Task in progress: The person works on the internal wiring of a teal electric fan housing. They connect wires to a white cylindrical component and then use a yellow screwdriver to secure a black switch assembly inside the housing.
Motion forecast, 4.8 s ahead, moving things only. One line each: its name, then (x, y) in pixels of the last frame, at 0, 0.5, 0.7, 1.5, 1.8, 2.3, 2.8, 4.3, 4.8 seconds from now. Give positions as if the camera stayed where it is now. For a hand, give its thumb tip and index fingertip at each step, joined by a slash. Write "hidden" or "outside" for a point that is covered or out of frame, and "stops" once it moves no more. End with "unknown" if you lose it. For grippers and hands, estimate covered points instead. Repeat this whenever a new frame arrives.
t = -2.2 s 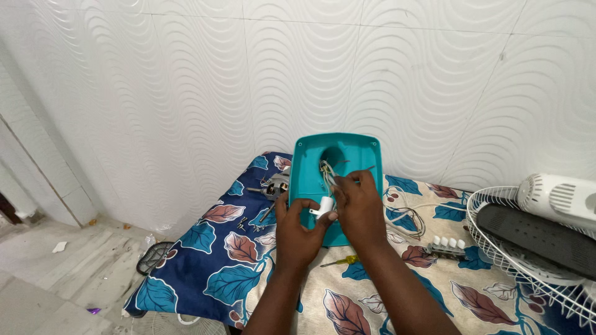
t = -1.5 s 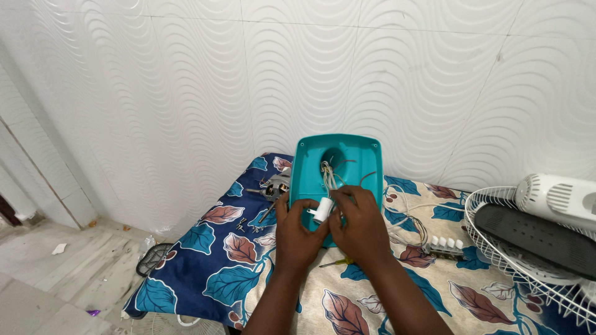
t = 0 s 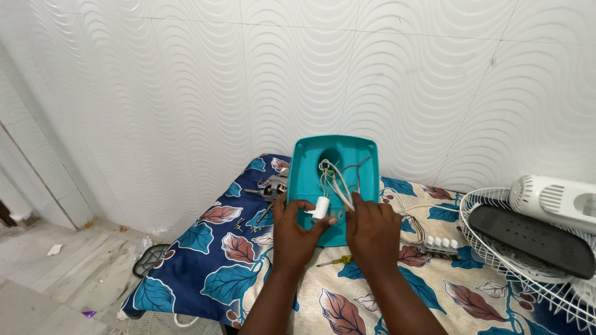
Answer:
white cylindrical capacitor: (320, 207) (311, 211) (305, 213) (325, 181) (331, 186) (327, 187) (322, 185) stops
white cord and wire bundle: (340, 186) (343, 188) (342, 188) (352, 180) (352, 179) (346, 179) (340, 178) (328, 171) (332, 176)
left hand: (336, 220)/(312, 208) (325, 216)/(308, 201) (319, 217)/(299, 199) (325, 191)/(318, 179) (333, 198)/(323, 182) (316, 203)/(318, 185) (312, 195)/(310, 186) (310, 193)/(310, 188) (311, 195)/(310, 191)
right hand: (348, 210)/(354, 193) (357, 208)/(361, 189) (358, 208)/(362, 187) (358, 208)/(364, 185) (355, 208)/(363, 187) (353, 208)/(357, 187) (351, 201)/(353, 185) (337, 209)/(334, 185) (353, 211)/(349, 189)

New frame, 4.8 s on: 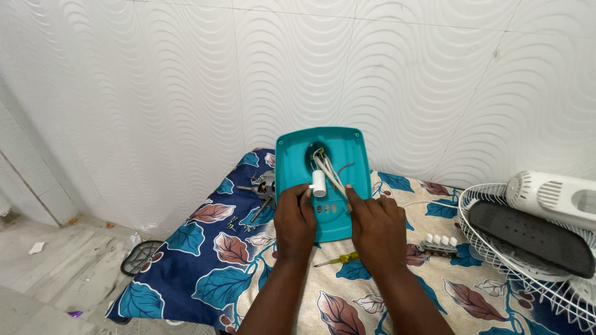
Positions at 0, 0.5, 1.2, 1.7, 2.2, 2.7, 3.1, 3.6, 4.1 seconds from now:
teal fan housing: (323, 182) (323, 183) (318, 182) (320, 182) (324, 182) (330, 183) (341, 185) (354, 194) (351, 193)
white cylindrical capacitor: (319, 183) (321, 176) (313, 174) (312, 172) (319, 173) (322, 171) (337, 173) (349, 185) (344, 187)
white cord and wire bundle: (330, 173) (325, 160) (322, 168) (320, 165) (324, 163) (328, 161) (346, 161) (360, 172) (356, 176)
left hand: (307, 193)/(306, 189) (311, 193)/(310, 182) (315, 195)/(311, 175) (315, 192)/(304, 172) (315, 194)/(313, 177) (312, 201)/(316, 179) (306, 200)/(297, 182) (308, 200)/(303, 177) (331, 201)/(329, 197)
right hand: (351, 209)/(348, 187) (338, 177)/(336, 167) (331, 192)/(330, 173) (330, 187)/(330, 180) (331, 185)/(332, 172) (321, 175)/(336, 181) (339, 179)/(350, 178) (351, 195)/(362, 182) (345, 199)/(359, 183)

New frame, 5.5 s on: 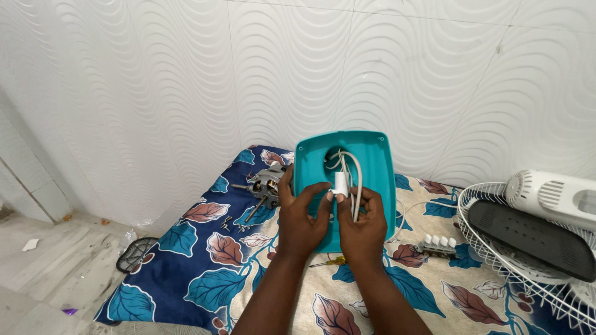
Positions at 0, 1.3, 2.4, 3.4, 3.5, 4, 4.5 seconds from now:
white cord and wire bundle: (355, 174) (336, 160) (332, 166) (346, 174) (347, 174) (328, 168) (329, 169)
right hand: (340, 199)/(352, 190) (359, 170)/(354, 161) (344, 167)/(333, 159) (359, 201)/(360, 176) (362, 192)/(361, 168) (348, 171)/(343, 164) (333, 176)/(332, 147)

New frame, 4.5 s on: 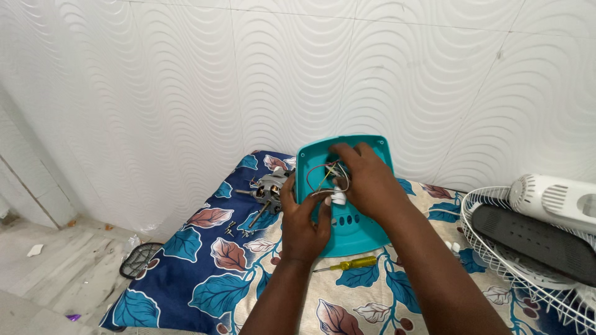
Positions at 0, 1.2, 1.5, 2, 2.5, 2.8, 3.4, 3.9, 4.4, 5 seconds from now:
white cord and wire bundle: (333, 173) (334, 171) (333, 171) (339, 177) (349, 180) (351, 181) (353, 182) (356, 181) (357, 181) (343, 172)
left hand: (327, 200)/(329, 193) (329, 200)/(330, 191) (331, 200)/(332, 190) (340, 207)/(328, 191) (334, 201)/(326, 191) (333, 200)/(326, 190) (344, 208)/(324, 189) (342, 208)/(322, 191) (341, 210)/(322, 194) (342, 213)/(330, 197)
right hand: (337, 180)/(336, 151) (341, 173)/(339, 166) (340, 169)/(342, 169) (341, 189)/(348, 169) (371, 216)/(382, 197) (387, 218)/(401, 204) (387, 215)/(395, 208) (385, 214)/(393, 213) (398, 214)/(412, 198) (358, 182)/(351, 168)

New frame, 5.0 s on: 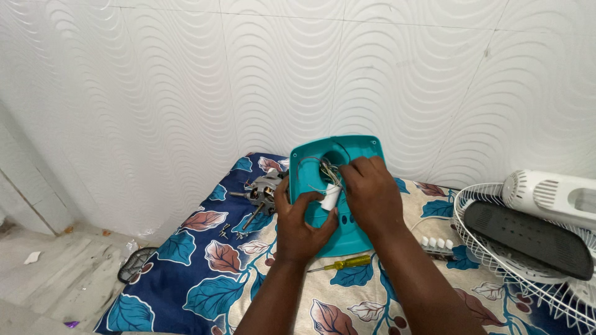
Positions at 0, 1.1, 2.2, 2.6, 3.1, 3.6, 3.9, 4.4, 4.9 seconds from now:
white cylindrical capacitor: (331, 197) (334, 200) (336, 207) (343, 201) (344, 197) (342, 196) stops
white cord and wire bundle: (332, 173) (343, 182) (349, 176) stops
left hand: (335, 213)/(322, 197) (336, 218)/(322, 194) (317, 204)/(324, 194) (323, 204)/(325, 195) (327, 204)/(325, 196) stops
right hand: (349, 182)/(342, 169) (334, 226)/(342, 226) (328, 223)/(341, 192) (333, 215)/(352, 188) (335, 213)/(355, 186) (335, 212)/(352, 185) (346, 204)/(351, 189) (338, 210)/(342, 201) (360, 203)/(361, 188)

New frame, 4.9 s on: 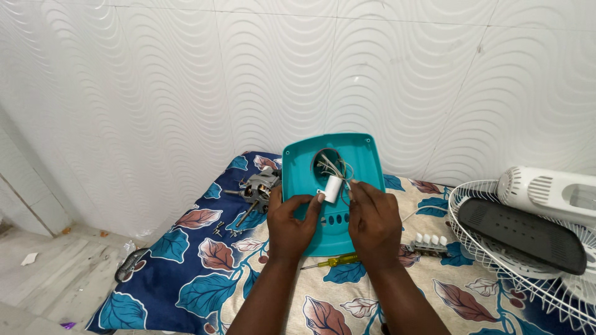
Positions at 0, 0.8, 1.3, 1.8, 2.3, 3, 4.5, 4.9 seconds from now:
small metal screw: hidden hidden hidden hidden hidden hidden (214, 214) (310, 205)
left hand: (322, 199)/(315, 197) (322, 198)/(313, 199) (322, 199)/(314, 199) (316, 197)/(312, 196) (309, 205)/(299, 187) (214, 233)/(209, 225) (223, 208)/(221, 204) (315, 208)/(311, 197)
right hand: (353, 199)/(353, 185) (352, 201)/(352, 186) (329, 206)/(331, 186) (329, 210)/(322, 195) (331, 208)/(332, 195) (329, 209)/(332, 197) (333, 209)/(336, 198) (334, 209)/(343, 197)

